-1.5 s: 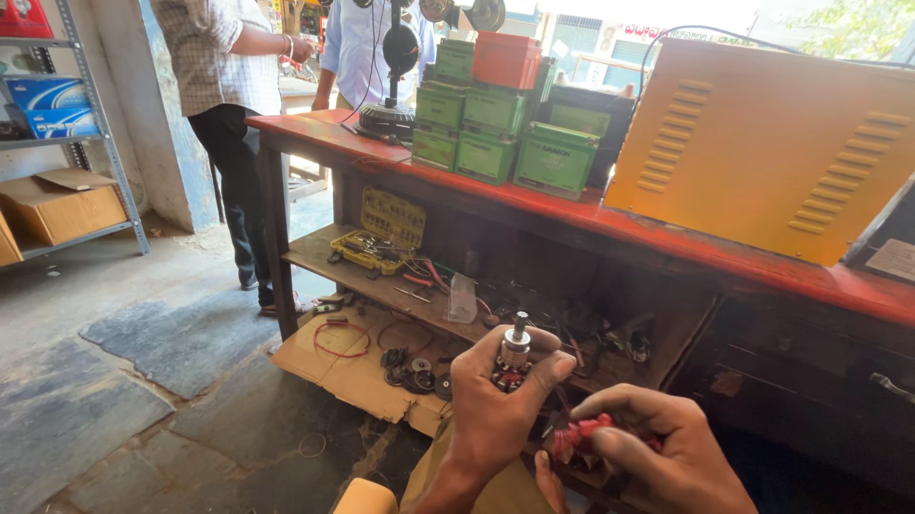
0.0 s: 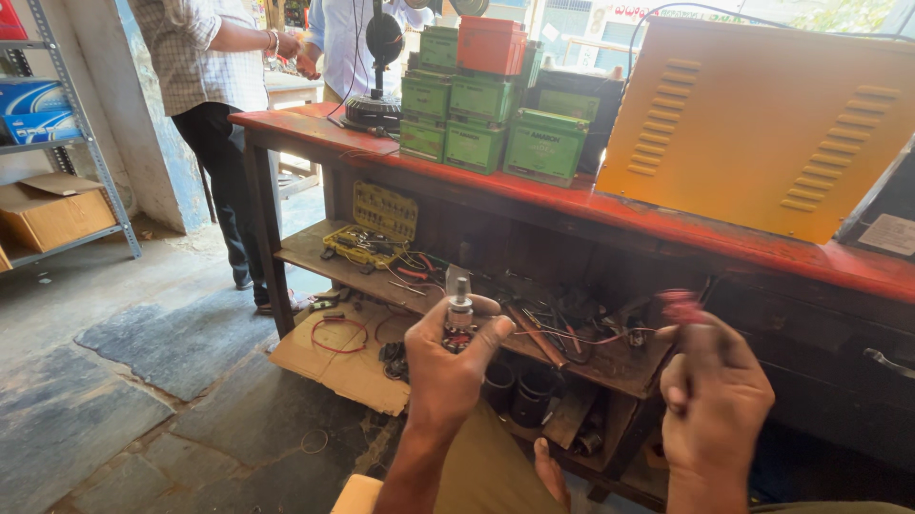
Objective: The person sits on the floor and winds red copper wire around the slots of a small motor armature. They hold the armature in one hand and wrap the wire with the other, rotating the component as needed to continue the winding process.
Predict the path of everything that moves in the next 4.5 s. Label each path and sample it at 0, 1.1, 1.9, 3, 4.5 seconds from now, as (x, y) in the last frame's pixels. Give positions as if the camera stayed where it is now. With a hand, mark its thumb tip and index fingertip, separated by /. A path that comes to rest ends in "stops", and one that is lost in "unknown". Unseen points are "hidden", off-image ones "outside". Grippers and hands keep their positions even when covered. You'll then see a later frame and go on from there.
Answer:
small motor armature: (457, 328) (380, 312) (337, 307) (469, 330) (485, 334)
bundle of red copper wire: (686, 314) (706, 343) (730, 452) (704, 313) (638, 414)
left hand: (505, 322)/(497, 313) (424, 291)/(412, 286) (378, 282)/(363, 276) (523, 328)/(512, 319) (529, 324)/(525, 329)
right hand: (706, 325)/(692, 314) (733, 351)/(707, 337) (737, 411)/(709, 395) (728, 343)/(733, 311) (670, 392)/(653, 389)

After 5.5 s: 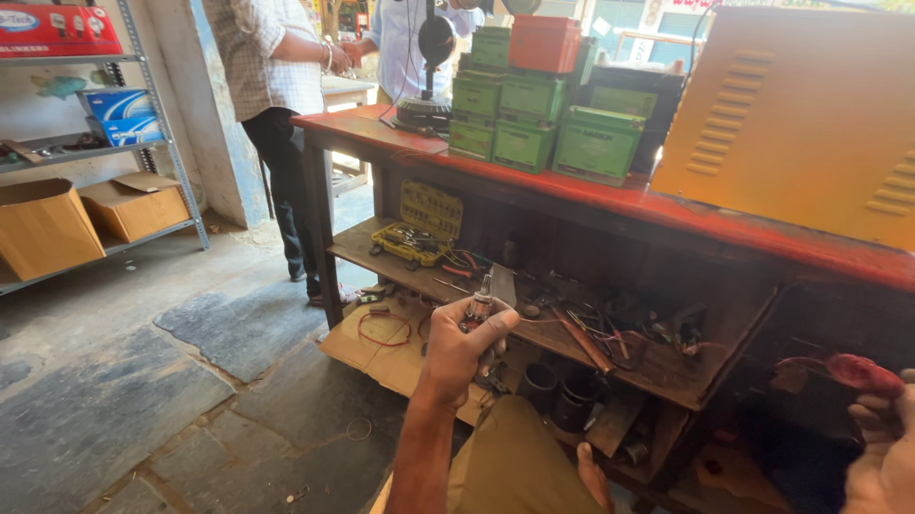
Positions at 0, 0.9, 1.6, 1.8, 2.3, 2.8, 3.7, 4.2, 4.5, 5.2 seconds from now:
small motor armature: (476, 316) (411, 306) (511, 332) (521, 354) (502, 352) (483, 341) (511, 354) (518, 343) (528, 344) (550, 331)
bundle of red copper wire: (862, 376) (868, 437) hidden hidden hidden hidden hidden hidden hidden hidden
left hand: (511, 314)/(508, 316) (437, 291)/(430, 297) (539, 316)/(548, 324) (499, 302)/(531, 321) (462, 296)/(508, 324) (446, 291)/(477, 312) (469, 299)/(517, 323) (472, 294)/(524, 317) (483, 300)/(539, 318) (548, 339)/(543, 291)
right hand: (908, 389)/(899, 381) outside (552, 381)/(565, 310) (519, 397)/(560, 323) (523, 392)/(555, 325) (547, 385)/(541, 356) (542, 393)/(545, 373) (522, 396)/(542, 379) (533, 391)/(550, 378) (573, 390)/(576, 379)

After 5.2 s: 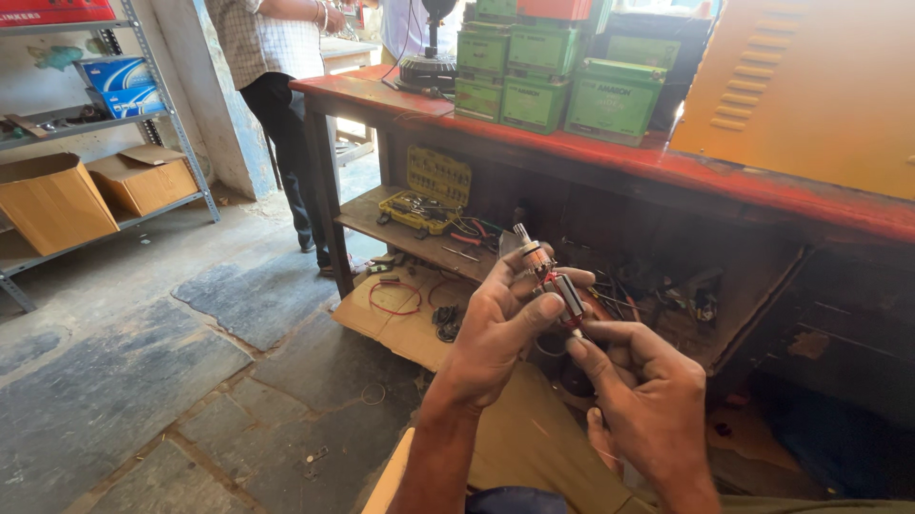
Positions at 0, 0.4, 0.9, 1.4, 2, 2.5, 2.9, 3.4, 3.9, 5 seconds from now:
small motor armature: (556, 288) (581, 292) (634, 324) (639, 330) (649, 349) (638, 341) (629, 341) (594, 297) (582, 289) (595, 295)
left hand: (554, 297)/(548, 247) (589, 312)/(583, 254) (636, 345)/(644, 285) (634, 364)/(644, 289) (641, 374)/(663, 306) (648, 369)/(657, 300) (625, 359)/(639, 299) (580, 298)/(590, 256) (557, 279)/(582, 249) (616, 307)/(595, 270)
right hand: (580, 349)/(584, 338) (608, 368)/(606, 339) (672, 336)/(682, 319) (671, 328)/(692, 317) (681, 326)/(698, 316) (675, 325)/(685, 314) (668, 328)/(673, 313) (642, 323)/(640, 307) (619, 340)/(614, 321) (629, 348)/(624, 326)

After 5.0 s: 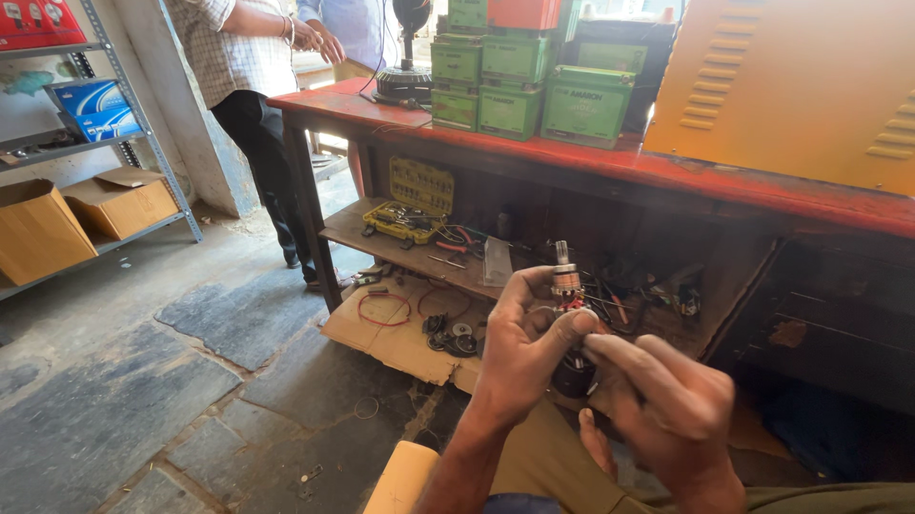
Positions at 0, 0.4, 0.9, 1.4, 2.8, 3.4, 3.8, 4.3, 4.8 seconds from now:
small motor armature: (569, 303) (593, 324) (597, 346) (599, 343) (563, 311) (556, 297) (552, 296) (573, 307) (588, 328)
left hand: (588, 314)/(569, 278) (603, 342)/(591, 292) (618, 386)/(598, 305) (614, 384)/(602, 308) (541, 303)/(560, 268) (534, 289)/(543, 266) (544, 289)/(539, 261) (590, 311)/(571, 279) (602, 341)/(591, 297)
right hand: (603, 353)/(596, 331) (624, 340)/(631, 324) (634, 342)/(656, 333) (631, 338)/(646, 327) (605, 350)/(605, 332) (593, 356)/(594, 337) (586, 360)/(590, 344) (617, 354)/(606, 334) (625, 347)/(625, 332)

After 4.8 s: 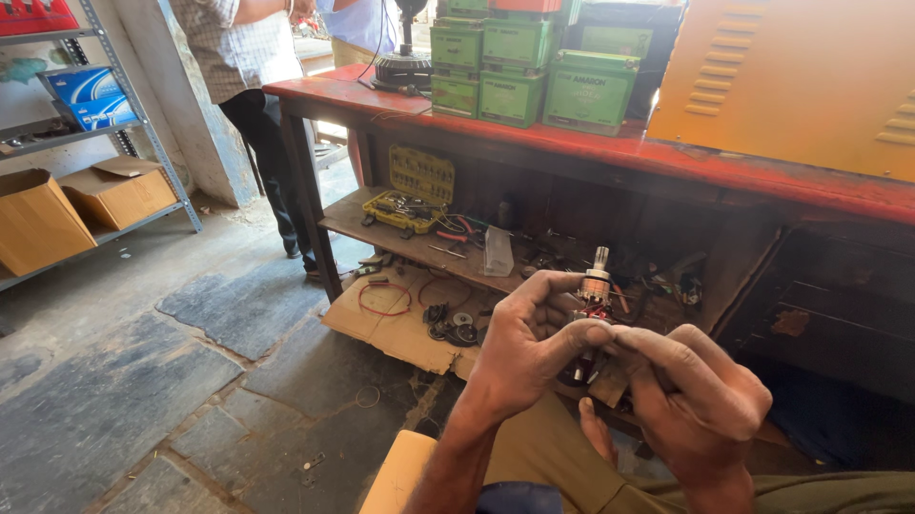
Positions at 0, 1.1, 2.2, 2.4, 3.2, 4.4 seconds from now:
small motor armature: (590, 317) (603, 342) (576, 302) (578, 301) (585, 298) (561, 279)
left hand: (605, 331)/(593, 286) (602, 367)/(611, 302) (552, 296)/(571, 252) (554, 292)/(573, 253) (574, 312)/(566, 245) (550, 289)/(544, 235)
right hand: (628, 336)/(628, 322) (643, 323)/(650, 311) (623, 327)/(629, 309) (623, 330)/(628, 315) (612, 329)/(628, 310) (599, 339)/(603, 316)

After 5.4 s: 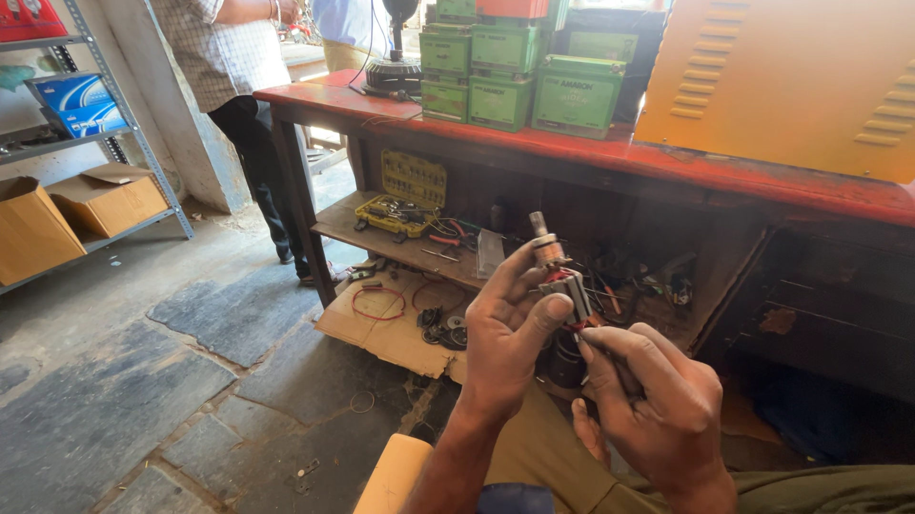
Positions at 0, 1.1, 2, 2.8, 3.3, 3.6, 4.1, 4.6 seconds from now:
small motor armature: (563, 286) (603, 329) (607, 345) (608, 348) (608, 346) (606, 344) (608, 334) (595, 333)
left hand: (568, 300)/(549, 244) (603, 347)/(608, 284) (612, 379)/(614, 291) (607, 377)/(612, 293) (605, 369)/(611, 292) (603, 369)/(614, 292) (609, 359)/(627, 291) (577, 338)/(613, 287)
right hand: (586, 345)/(591, 331) (628, 334)/(639, 318) (640, 336)/(672, 335) (642, 329)/(670, 319) (647, 328)/(667, 317) (641, 331)/(661, 317) (637, 332)/(649, 315) (628, 322)/(628, 309)

